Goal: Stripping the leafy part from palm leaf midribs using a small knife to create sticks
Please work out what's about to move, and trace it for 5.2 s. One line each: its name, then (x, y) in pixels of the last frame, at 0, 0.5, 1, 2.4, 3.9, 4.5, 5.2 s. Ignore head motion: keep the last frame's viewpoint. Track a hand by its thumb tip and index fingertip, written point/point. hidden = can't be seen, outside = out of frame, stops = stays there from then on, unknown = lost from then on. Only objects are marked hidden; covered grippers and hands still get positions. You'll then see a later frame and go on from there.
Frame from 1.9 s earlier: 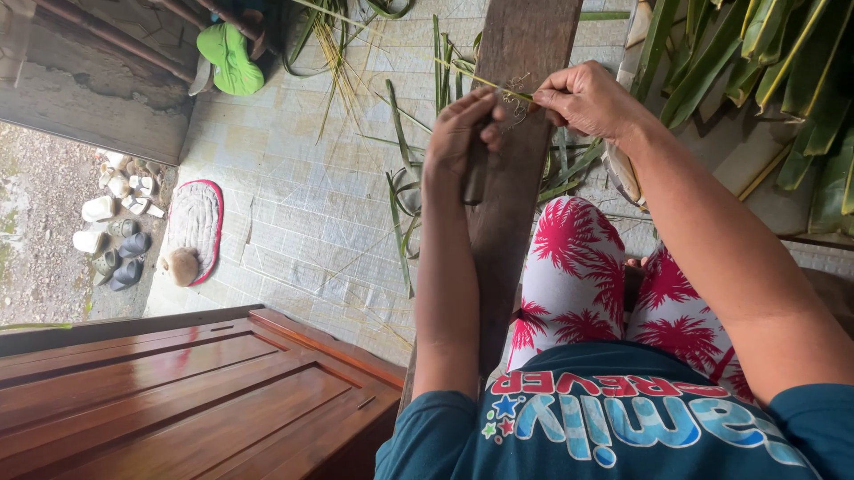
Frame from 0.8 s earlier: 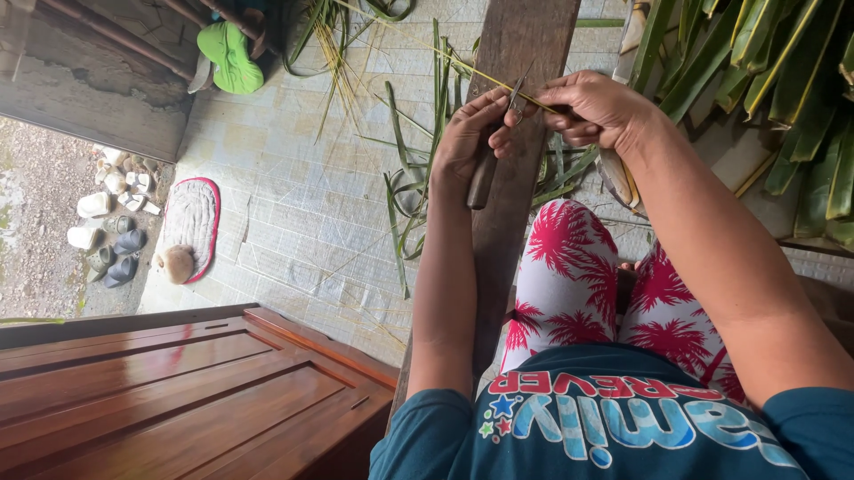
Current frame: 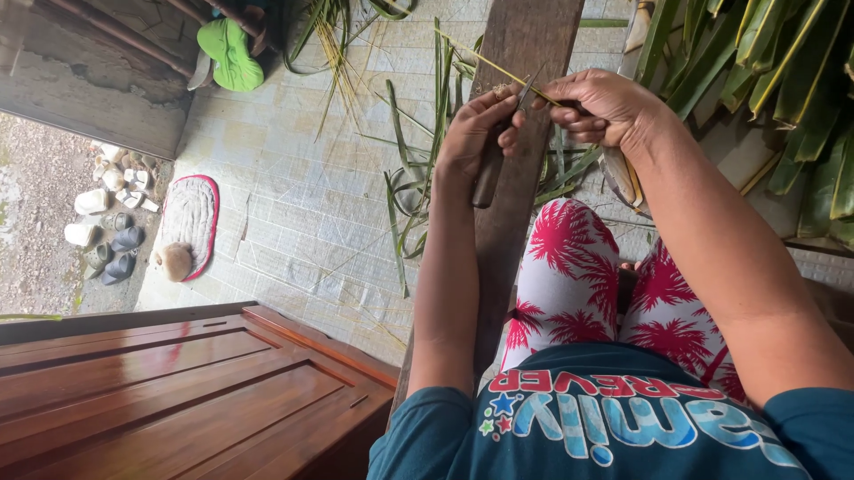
small wooden-handled knife: (499, 144) (454, 141) (493, 143) (511, 146) (464, 141) (500, 147) (475, 145)
thin palm leaf midrib: (470, 51) (443, 62) (456, 48) (479, 43) (426, 62) (456, 55) (438, 72)
left hand: (514, 103)/(521, 91) (454, 92)/(464, 72) (502, 97)/(511, 85) (527, 104)/(532, 87) (456, 94)/(464, 89) (511, 106)/(515, 98) (483, 98)/(492, 89)
right hand: (543, 91)/(537, 110) (539, 103)/(532, 120) (544, 93)/(536, 113) (548, 90)/(557, 111) (527, 110)/(529, 109) (530, 103)/(544, 115) (527, 111)/(524, 98)

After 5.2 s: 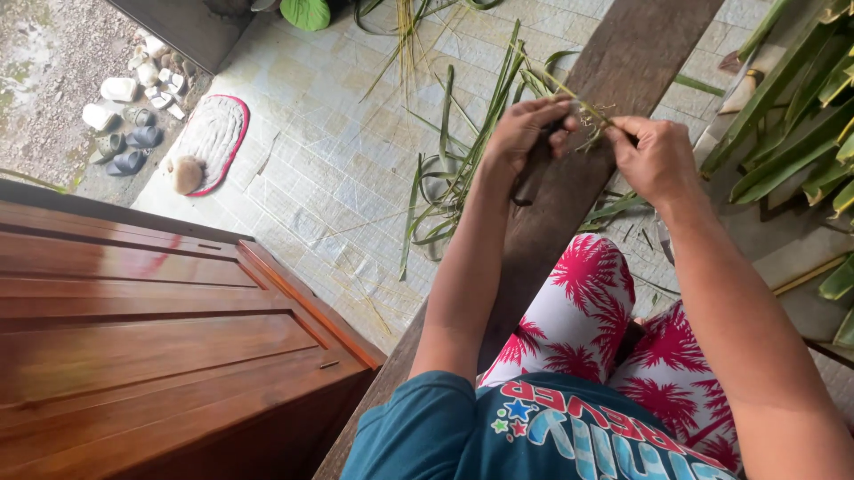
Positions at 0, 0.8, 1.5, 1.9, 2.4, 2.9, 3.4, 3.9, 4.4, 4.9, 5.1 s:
small wooden-handled knife: (542, 151) (571, 154) (536, 150) (567, 154) (532, 147) (560, 151) (549, 150) (568, 153) (567, 154) (525, 138) (507, 124)
thin palm leaf midrib: (531, 67) (540, 58) (533, 57) (537, 52) (537, 63) (549, 50) (565, 52) (559, 41) (568, 45) (526, 60) (540, 63)
left hand: (568, 107)/(577, 101) (602, 117)/(606, 112) (562, 101)/(565, 99) (594, 117)/(600, 110) (554, 98)/(558, 91) (589, 111)/(593, 106) (576, 104)/(581, 95) (596, 118)/(602, 114) (601, 114)/(605, 105) (542, 90)/(546, 86) (506, 76)/(511, 72)
right hand: (606, 134)/(606, 121) (625, 117)/(622, 133) (619, 121)/(612, 130) (618, 118)/(613, 126) (614, 123)/(606, 128) (619, 115)/(612, 130) (614, 119)/(610, 126) (617, 117)/(621, 141) (616, 118)/(610, 129) (610, 124)/(600, 127) (609, 131)/(604, 134)

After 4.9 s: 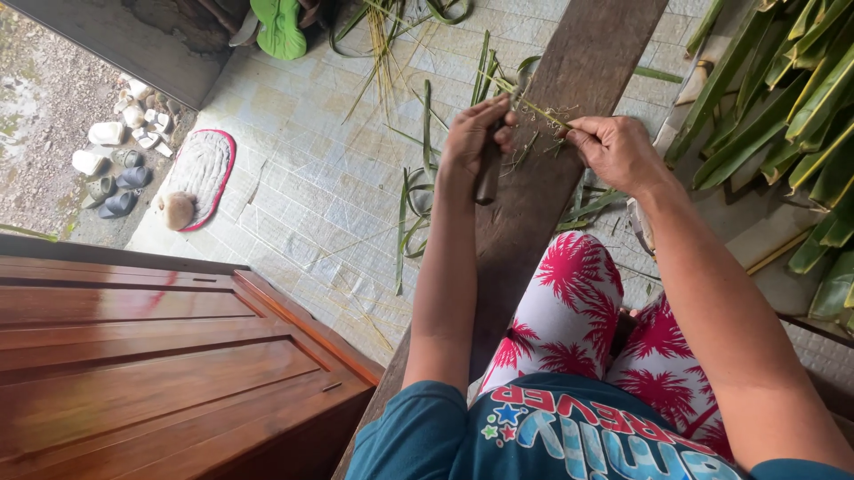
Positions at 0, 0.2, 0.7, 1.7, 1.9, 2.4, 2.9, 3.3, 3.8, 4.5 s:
small wooden-handled knife: (492, 149) (474, 137) (550, 157) (505, 141) (540, 161) (541, 156) (510, 154) (542, 161) (512, 157) (493, 143)
thin palm leaf midrib: (483, 76) (497, 77) (523, 66) (504, 53) (465, 7) (451, 30) (487, 37) (474, 51) (470, 56) (474, 72)
left hand: (503, 102)/(507, 98) (467, 92)/(472, 88) (573, 119)/(577, 111) (511, 88)/(519, 81) (562, 107)/(568, 101) (567, 112)/(567, 117) (526, 99)/(542, 84) (566, 114)/(574, 104) (530, 104)/(537, 96) (502, 99)/(506, 95)
right hand: (571, 129)/(562, 132) (570, 135)/(566, 139) (578, 123)/(576, 118) (595, 116)/(592, 115) (599, 110)/(593, 113) (596, 114)/(594, 115) (598, 103)/(589, 114) (592, 110)/(585, 122) (587, 113)/(585, 111) (587, 110)/(586, 112)

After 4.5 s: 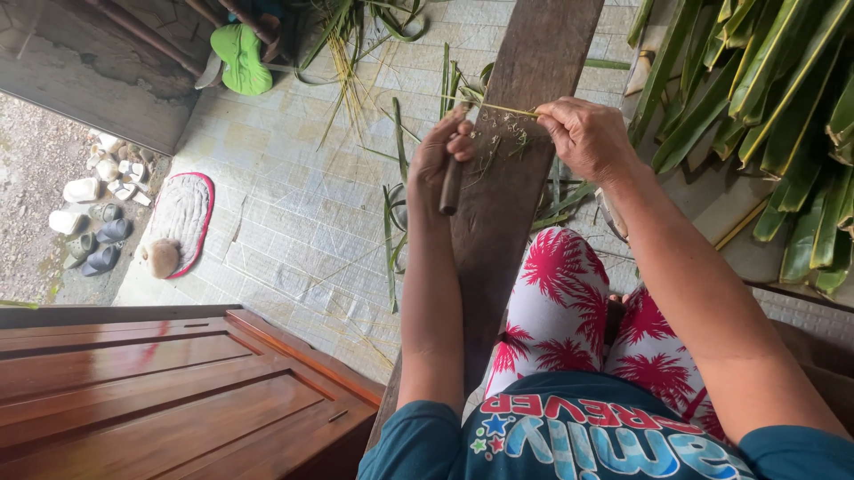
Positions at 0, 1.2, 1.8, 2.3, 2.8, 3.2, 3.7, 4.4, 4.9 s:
small wooden-handled knife: (456, 157) (506, 177) (486, 176) (485, 179) (485, 181) (458, 173) (439, 172) (474, 180) (454, 172)
thin palm leaf midrib: (427, 93) (704, 126) (658, 194) (618, 229) (623, 251) (623, 258) stops
left hand: (458, 114)/(462, 110) (520, 131)/(536, 109) (496, 129)/(506, 120) (497, 136)/(506, 126) (504, 145)/(509, 138) (469, 132)/(473, 125) (439, 132)/(445, 117) (508, 143)/(512, 131) (481, 135)/(482, 119)
right hand: (539, 115)/(539, 117) (573, 105)/(574, 101) (527, 227)/(513, 223) (544, 165)/(539, 163) (524, 160)/(518, 155) (526, 177)/(517, 170) (526, 172)/(518, 164) (536, 160)/(529, 149) (531, 167)/(523, 158)

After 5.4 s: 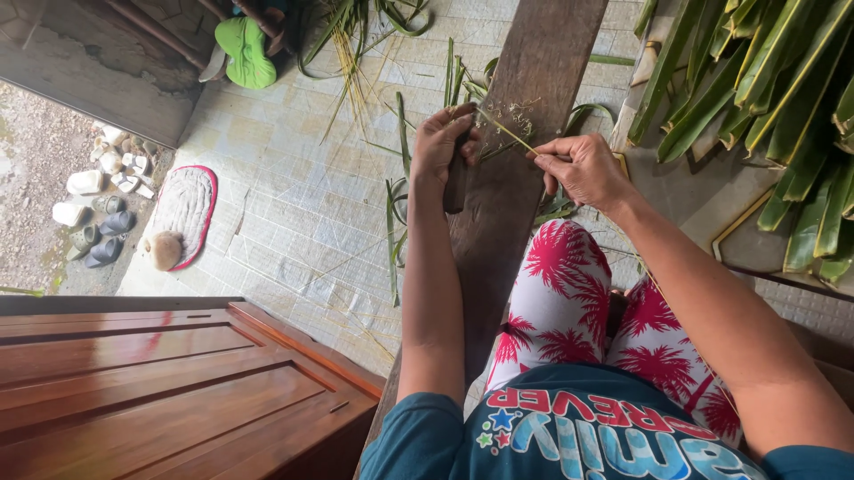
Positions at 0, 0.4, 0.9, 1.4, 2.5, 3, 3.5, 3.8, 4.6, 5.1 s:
small wooden-handled knife: (459, 157) (483, 167) (492, 166) (456, 161) (476, 161) (490, 170) (501, 166) (498, 162) (496, 166) (469, 161)
thin palm leaf midrib: (632, 251) (629, 254) (632, 254) (627, 246) (650, 267) (643, 249) stops
left hand: (470, 115)/(471, 107) (507, 123)/(511, 111) (517, 129)/(521, 125) (467, 115)/(470, 109) (493, 117)/(499, 110) (509, 121)/(518, 110) (523, 126)/(531, 120) (518, 124)/(525, 117) (518, 128)/(525, 117) (485, 117)/(491, 110)
right hand: (539, 158)/(530, 151) (549, 142)/(542, 134) (545, 139)/(538, 128) (539, 158)/(527, 148) (549, 146)/(539, 137) (556, 136)/(545, 130) (554, 138)/(544, 135) (551, 139)/(541, 136) (552, 139)/(543, 131) (548, 149)/(539, 140)

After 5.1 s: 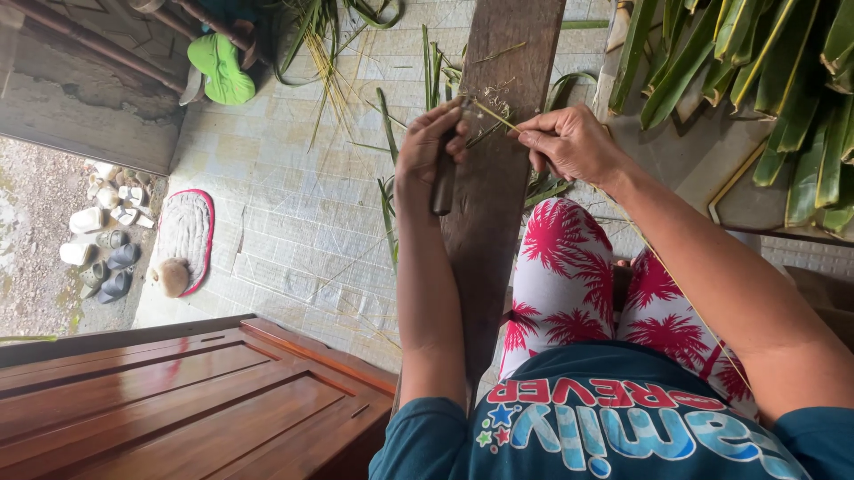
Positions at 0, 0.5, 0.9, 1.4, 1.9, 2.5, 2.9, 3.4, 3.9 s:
small wooden-handled knife: (447, 157) (430, 157) (472, 161) (433, 155) (474, 159) (441, 158) (416, 157) (483, 162) (474, 158)
left hand: (456, 110)/(462, 102) (428, 113)/(431, 103) (489, 118)/(496, 108) (435, 111)/(440, 102) (492, 117)/(497, 107) (449, 111)/(455, 105) (409, 114)/(417, 103) (502, 121)/(508, 114) (493, 117)/(497, 114)

